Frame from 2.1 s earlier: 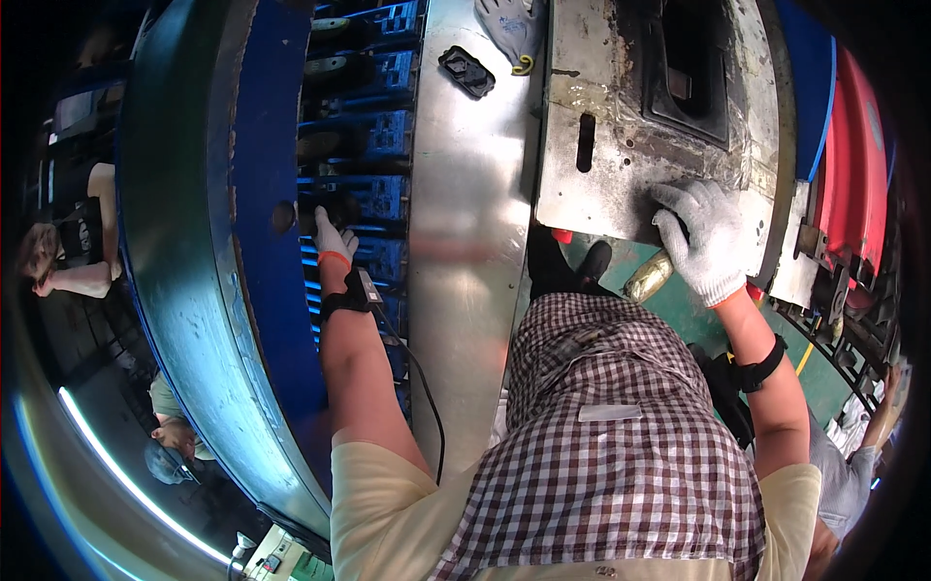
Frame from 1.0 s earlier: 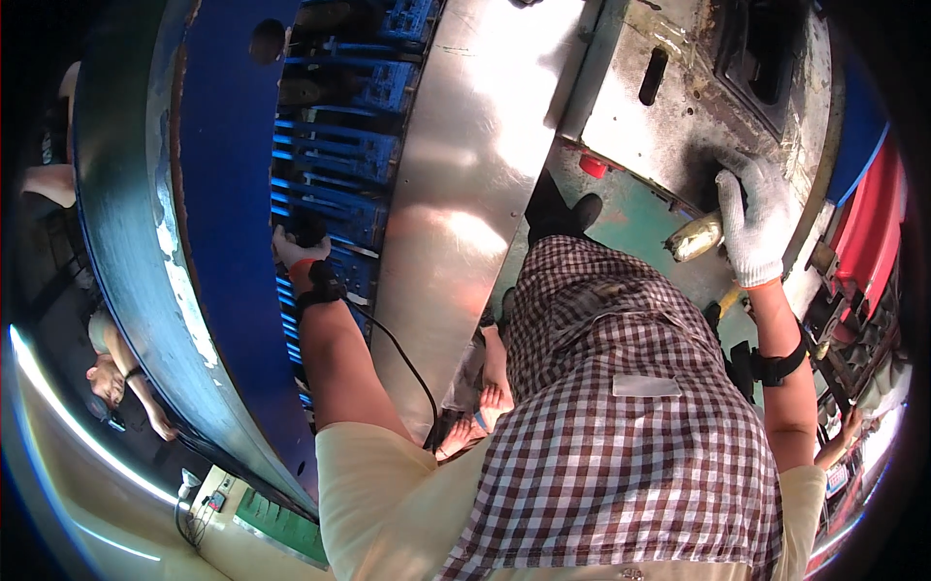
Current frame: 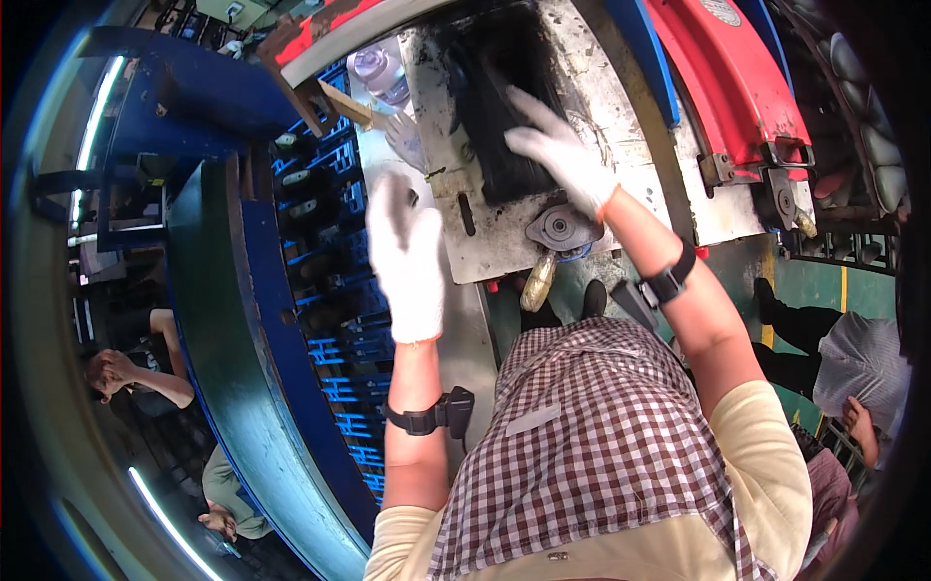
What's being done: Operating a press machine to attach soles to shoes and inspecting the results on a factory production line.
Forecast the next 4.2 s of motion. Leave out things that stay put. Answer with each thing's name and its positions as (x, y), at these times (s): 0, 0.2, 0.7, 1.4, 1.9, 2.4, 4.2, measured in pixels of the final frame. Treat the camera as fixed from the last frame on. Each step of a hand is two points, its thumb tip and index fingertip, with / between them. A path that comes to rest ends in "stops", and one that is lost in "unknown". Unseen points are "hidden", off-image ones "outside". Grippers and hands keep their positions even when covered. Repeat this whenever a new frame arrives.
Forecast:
red press lid with black handle: (364, 22) (364, 22) outside (501, 76) (493, 81) (515, 76) (505, 56)
brass-colored locking lever: (538, 282) (538, 282) (538, 282) (538, 282) (570, 296) (625, 260) (625, 260)
brass-colored locking lever: (804, 222) (804, 222) (804, 222) hidden hidden (827, 235) hidden
black shoe on green last: (502, 109) (499, 87) (500, 75) hidden hidden hidden hidden
left hand: (430, 213)/(385, 178) (289, 152)/(187, 124) outside (582, 176)/(557, 171) (572, 187)/(546, 181) (576, 178)/(544, 177) unknown
right hand: (507, 140)/(509, 93) (493, 108)/(510, 59) (485, 121)/(503, 76) (576, 298)/(559, 284) (563, 262)/(555, 278) (759, 205)/(756, 192) (724, 89)/(738, 67)

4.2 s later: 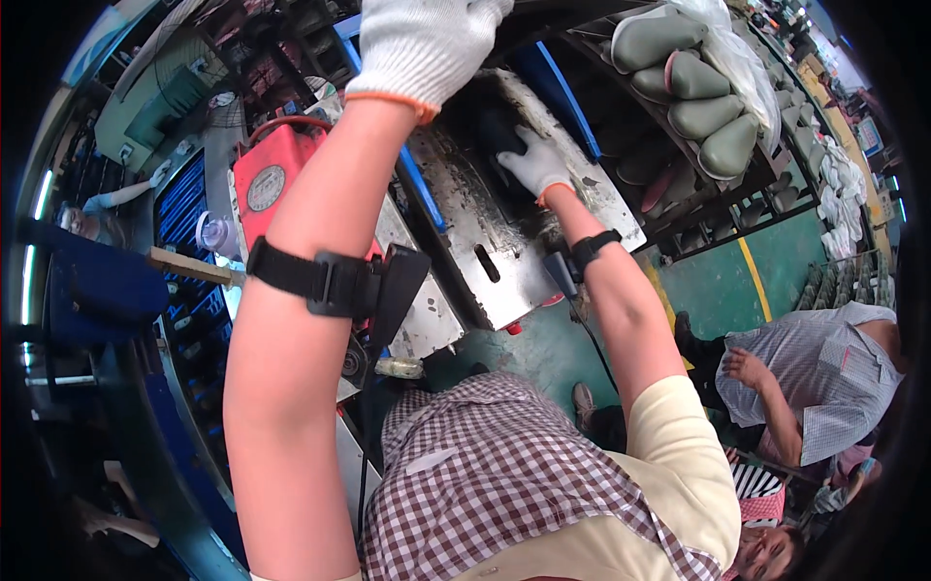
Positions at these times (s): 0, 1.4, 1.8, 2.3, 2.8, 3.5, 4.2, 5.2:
black shoe on green last: (502, 138) (387, 358) (366, 352) (317, 348) (295, 377) (299, 466) (259, 462) (201, 425)
left hand: outside (287, 358)/(287, 308) (247, 327)/(266, 313) (240, 363)/(275, 328) (257, 401)/(272, 373) (285, 466)/(288, 475) (252, 455)/(264, 451) (313, 500)/(322, 466)
right hand: (503, 159)/(519, 128) (467, 323)/(433, 327) (403, 331)/(359, 372) (333, 332)/(323, 333) (306, 373)/(301, 357) (381, 367)/(352, 360) (389, 361)/(358, 355) (309, 432)/(304, 405)

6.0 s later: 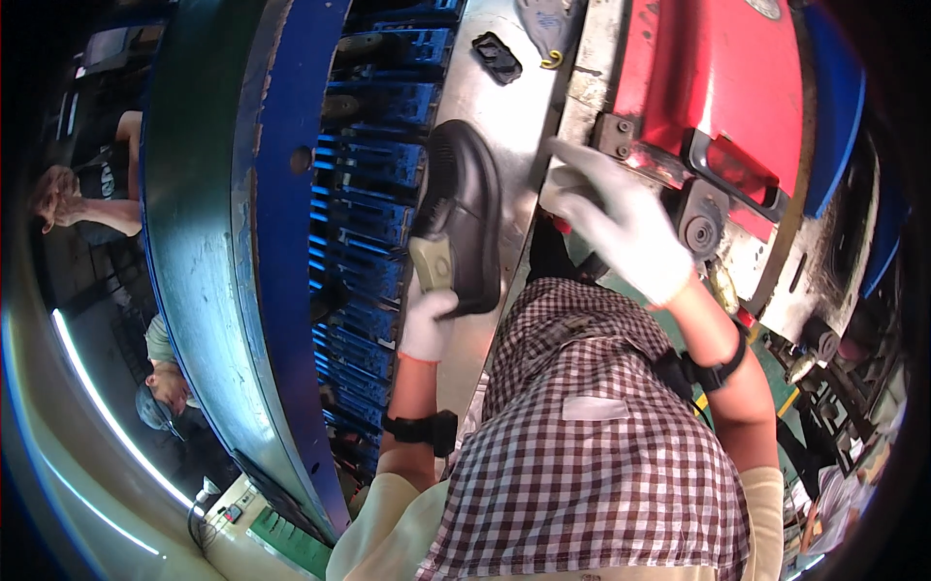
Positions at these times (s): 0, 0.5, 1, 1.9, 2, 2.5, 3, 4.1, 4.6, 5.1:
red press lid with black handle: hidden hidden hidden hidden hidden hidden hidden (880, 216) (858, 201) (862, 203)
brass-colored locking lever: (800, 369) (800, 369) (800, 369) (800, 369) (800, 369) hidden hidden (791, 357) (791, 366) (839, 347)
black shoe on green last: (457, 218) (327, 174) (319, 173) hidden hidden hidden hidden hidden hidden hidden
black shoe on green last: hidden hidden (313, 311) (552, 189) (660, 161) (851, 209) (845, 184) hidden hidden hidden
left hand: (450, 294)/(452, 237) (325, 155)/(332, 158) (286, 307)/(302, 294) (525, 317)/(560, 213) (601, 283)/(603, 190) unknown
right hand: (572, 197)/(561, 153) (715, 256)/(705, 227) (723, 254)/(713, 227) (640, 295)/(663, 200) (647, 298)/(696, 189) (842, 223)/(866, 218) (823, 204)/(847, 192) (764, 347)/(752, 329) (780, 356)/(770, 345) (833, 321)/(834, 317)

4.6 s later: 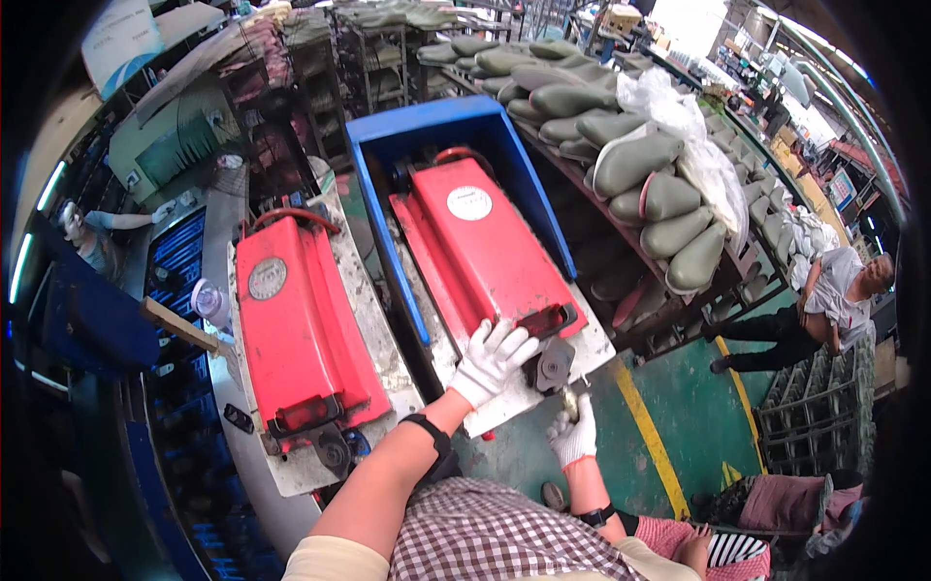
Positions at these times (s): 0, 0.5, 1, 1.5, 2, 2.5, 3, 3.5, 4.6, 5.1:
brass-colored locking lever: (570, 404) (581, 339) hidden hidden hidden hidden hidden hidden hidden hidden
left hand: (512, 360)/(534, 343) (510, 357)/(531, 331) (321, 420)/(312, 416) (359, 417)/(337, 427) (357, 416)/(343, 419) stops
right hand: (588, 393)/(570, 400) (579, 327)/(581, 320) (571, 322)/(577, 321) stops

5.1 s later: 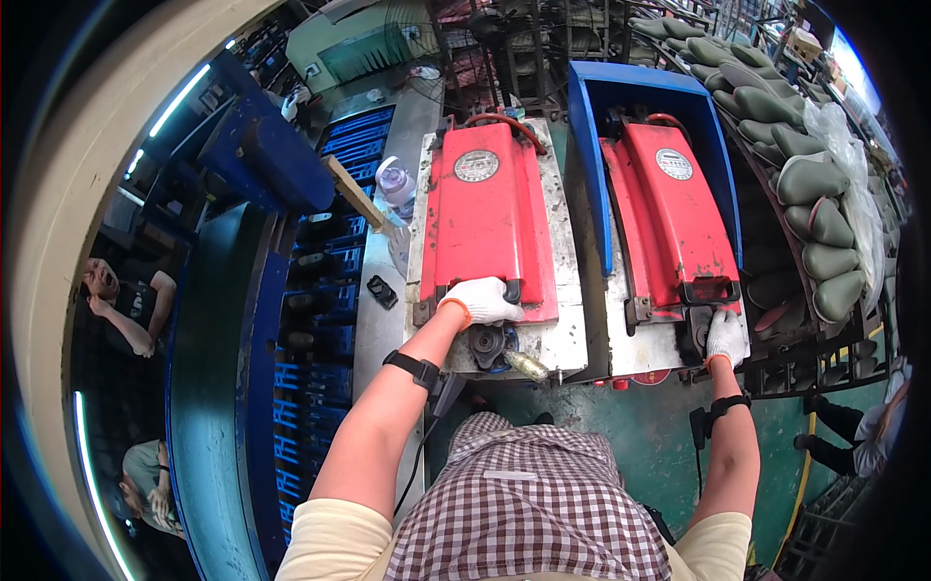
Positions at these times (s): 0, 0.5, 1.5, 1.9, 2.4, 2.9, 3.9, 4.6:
red press lid with black handle: (487, 218) (487, 218) (487, 218) (487, 218) (487, 218) (487, 218) (483, 195) (463, 160)
left hand: (518, 316)/(501, 313) (517, 315)/(502, 312) (519, 315)/(500, 314) (519, 315)/(500, 314) (517, 314)/(498, 312) (515, 315)/(496, 313) (485, 221)/(480, 179) (388, 324)/(411, 311)

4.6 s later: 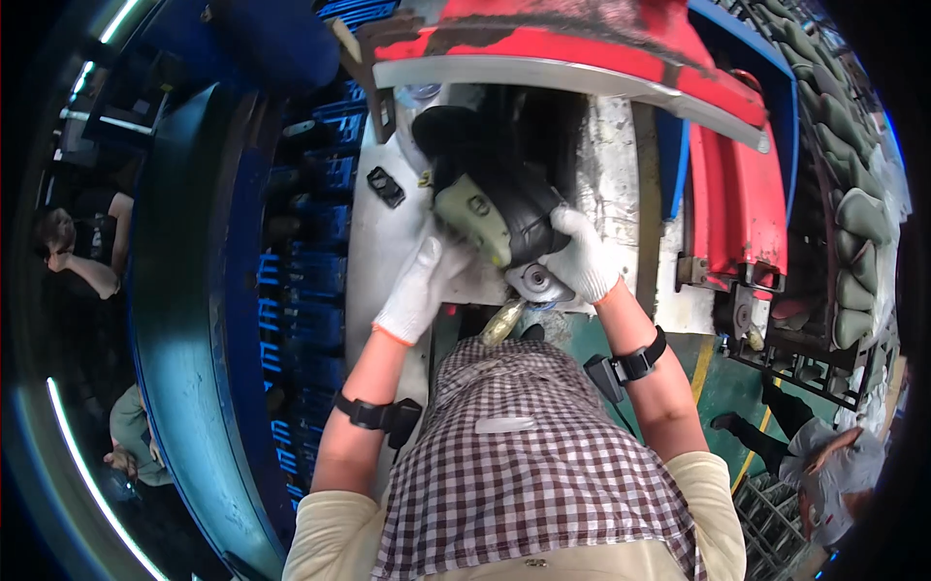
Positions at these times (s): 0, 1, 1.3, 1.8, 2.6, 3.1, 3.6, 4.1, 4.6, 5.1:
red press lid with black handle: (560, 44) (560, 44) (560, 44) (560, 44) (560, 44) (560, 44) (598, 70) (570, 125) (574, 132) (605, 140)
brass-colored locking lever: (502, 322) (502, 322) (502, 322) (502, 322) (502, 322) (502, 322) (502, 322) (502, 322) (524, 312) (652, 330)
black shoe on green last: (487, 189) (298, 286) (291, 270) (283, 268) (283, 268) hidden hidden hidden hidden hidden
black shoe on green last: hidden hidden hidden (283, 381) (351, 313) (545, 141) (551, 127) hidden hidden hidden
left hand: (428, 240)/(450, 217) (285, 269)/(291, 272) (282, 257)/(292, 263) (267, 375)/(279, 374) (348, 356)/(355, 320) (430, 196)/(388, 144) (597, 6)/outside (617, 135)/(577, 133) (563, 234)/(541, 220) (560, 229)/(538, 215)
right hand: (556, 210)/(521, 184) (534, 265)/(529, 249) (535, 264)/(530, 251) (543, 259)/(536, 249) (506, 276)/(497, 253) (542, 152)/(570, 115) (513, 159)/(543, 120) (603, 285)/(593, 284) (498, 298)/(473, 301) (581, 290)/(568, 297)

